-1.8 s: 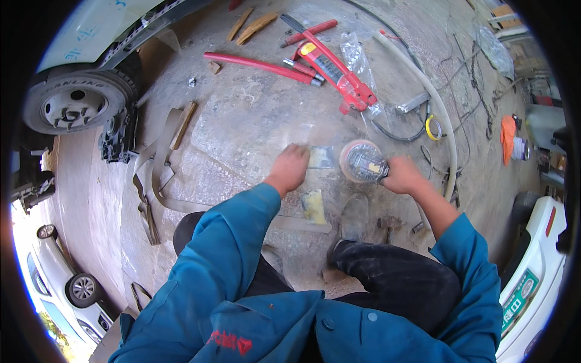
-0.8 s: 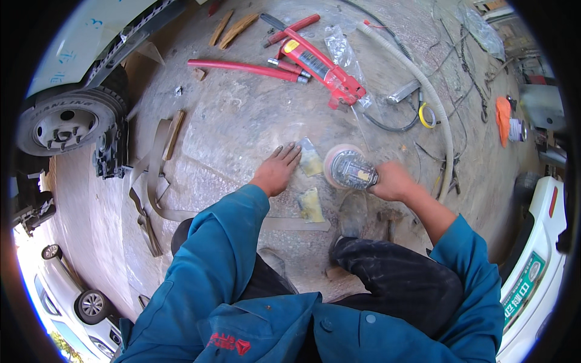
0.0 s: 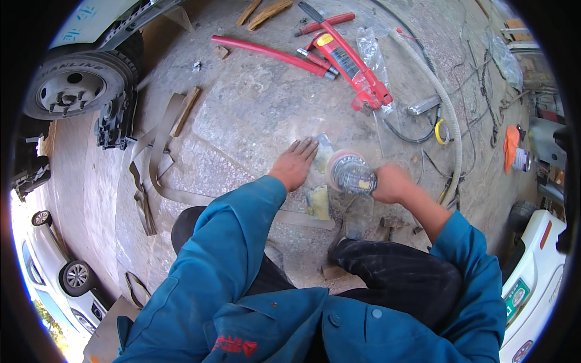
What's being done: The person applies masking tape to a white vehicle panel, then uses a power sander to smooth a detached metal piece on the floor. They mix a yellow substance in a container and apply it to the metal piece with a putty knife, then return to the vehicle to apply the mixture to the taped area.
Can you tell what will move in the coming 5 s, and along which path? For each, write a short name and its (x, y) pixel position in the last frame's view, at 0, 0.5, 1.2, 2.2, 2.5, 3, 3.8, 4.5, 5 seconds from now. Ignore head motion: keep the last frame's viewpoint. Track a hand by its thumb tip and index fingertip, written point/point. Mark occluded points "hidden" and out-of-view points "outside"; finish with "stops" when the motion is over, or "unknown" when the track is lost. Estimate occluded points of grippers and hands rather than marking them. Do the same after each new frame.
orbital power sander: (351, 173) (350, 163) (345, 166) (383, 159) (383, 160) (365, 167) (347, 149) (365, 167) (362, 166)
metal scraper plate with pale filler patch: (322, 152) (321, 150) (323, 149) (330, 163) stops
metal scraper plate with yellow filler coating: (318, 202) (318, 202) (318, 202) (289, 206) (316, 175) (329, 154) (321, 149) (330, 153) (329, 154)
left hand: (306, 163)/(315, 148) (306, 163)/(315, 147) (307, 162)/(315, 147) (295, 192)/(296, 184) (312, 166)/(305, 164) (303, 171)/(313, 153) stops
right hand: (376, 189)/(376, 183) (373, 181)/(374, 174) (370, 183)/(371, 177) (397, 181)/(401, 173) (396, 184)/(400, 173) (383, 186)/(385, 181) (373, 164)/(374, 160) (387, 184)/(389, 179) (387, 185)/(387, 180)

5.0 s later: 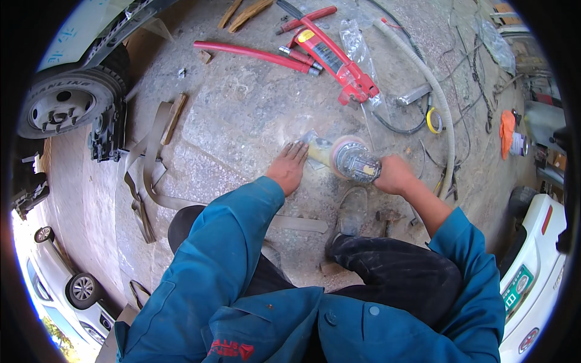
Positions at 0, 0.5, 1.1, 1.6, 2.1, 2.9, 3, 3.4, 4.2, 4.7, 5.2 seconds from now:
orbital power sander: (354, 161) (351, 163) (354, 159) (354, 158) (357, 161) (381, 162) (376, 161) (348, 167) (339, 165) (328, 172) (346, 166)
metal scraper plate with pale filler patch: (315, 162) (315, 162) (315, 162) (315, 162) (315, 162) (310, 148) (309, 147) hidden hidden hidden hidden
right hand: (380, 179)/(380, 173) (377, 182)/(376, 173) (377, 177)/(377, 170) (375, 179)/(375, 170) (381, 180)/(382, 171) (398, 185)/(400, 179) (395, 183)/(397, 176) (372, 186)/(372, 179) (367, 182)/(365, 175) (356, 184)/(355, 178) (374, 182)/(373, 175)

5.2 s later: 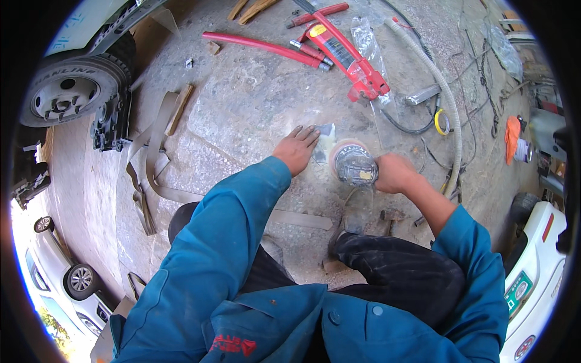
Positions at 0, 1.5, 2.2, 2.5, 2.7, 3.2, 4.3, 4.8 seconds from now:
orbital power sander: (353, 163) (380, 158) (358, 160) (353, 155) (351, 144) (346, 140) (350, 146) (354, 148)
metal scraper plate with yellow filler coating: (322, 143) (328, 147) (313, 149) stops
left hand: (308, 151)/(316, 137) (322, 143)/(324, 129) (298, 170)/(311, 156) stops
right hand: (381, 181)/(380, 173) (399, 179)/(399, 172) (382, 179)/(382, 173) (378, 172)/(377, 166) (375, 160)/(375, 156) (372, 154)/(374, 151) (378, 162)/(380, 159) (379, 164)/(381, 161)

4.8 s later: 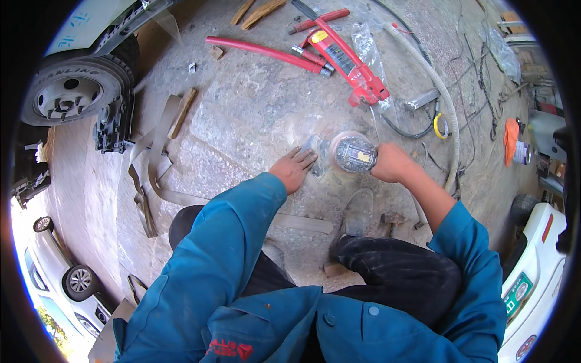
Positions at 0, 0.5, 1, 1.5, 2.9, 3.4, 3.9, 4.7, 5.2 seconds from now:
orbital power sander: (354, 152) (361, 158) (338, 175) (334, 183) (383, 165) (356, 163) (350, 167) (424, 165) (422, 172)
metal scraper plate with pale filler patch: hidden hidden hidden hidden (309, 159) (315, 164) (313, 165) (316, 170) (355, 196)
left hand: (302, 172)/(313, 160) (302, 173)/(313, 160) (302, 172)/(312, 161) (302, 172)/(313, 161) (309, 134)/(306, 137) (296, 160)/(310, 144) (298, 158)/(309, 144) (300, 162)/(303, 151) (303, 161)/(308, 150)
right hand: (379, 167)/(381, 164) (384, 173)/(387, 171) (365, 192)/(366, 187) (362, 197)/(362, 191) (403, 187)/(403, 180) (380, 179)/(378, 172) (376, 183)/(375, 176) (424, 187)/(425, 183) (420, 191)/(423, 185)

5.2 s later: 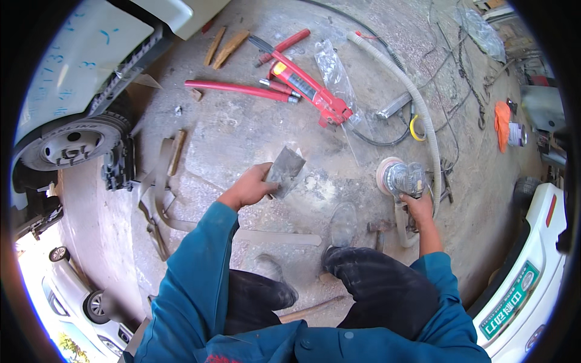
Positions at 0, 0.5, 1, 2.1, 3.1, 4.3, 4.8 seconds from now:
orbital power sander: (401, 179) (429, 185) (429, 185) hidden hidden hidden hidden
metal scraper plate with pale filler patch: (324, 215) (390, 288) hidden hidden hidden hidden hidden
metal scraper plate with yellow filler coating: (285, 172) (345, 299) hidden hidden hidden hidden hidden
left hand: (279, 187)/(284, 176) (338, 328)/(337, 296) unknown
right hand: (402, 197)/(406, 190) (394, 292)/(374, 282) unknown

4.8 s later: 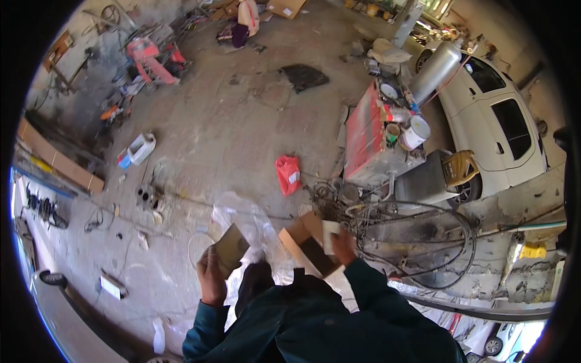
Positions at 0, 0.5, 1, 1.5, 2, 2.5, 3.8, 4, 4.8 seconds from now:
metal scraper plate with pale filler patch: (331, 236) (345, 246) (396, 157) (411, 156) (408, 155) (405, 152) (408, 149) stops
metal scraper plate with yellow filler coating: (230, 250) (222, 145) (298, 73) (419, 99) (426, 138) stops
left hand: (209, 248)/(224, 242) (213, 147)/(200, 133) (298, 80)/(297, 70) (401, 106)/(418, 96) (402, 134)/(427, 138) (403, 134)/(424, 138) (400, 130)/(423, 139) stops
right hand: (329, 234)/(332, 231) (343, 239)/(344, 241) (400, 157)/(399, 157) (414, 154)/(415, 156) (411, 154)/(412, 158) (407, 151)/(408, 153) (412, 146)/(411, 150) stops

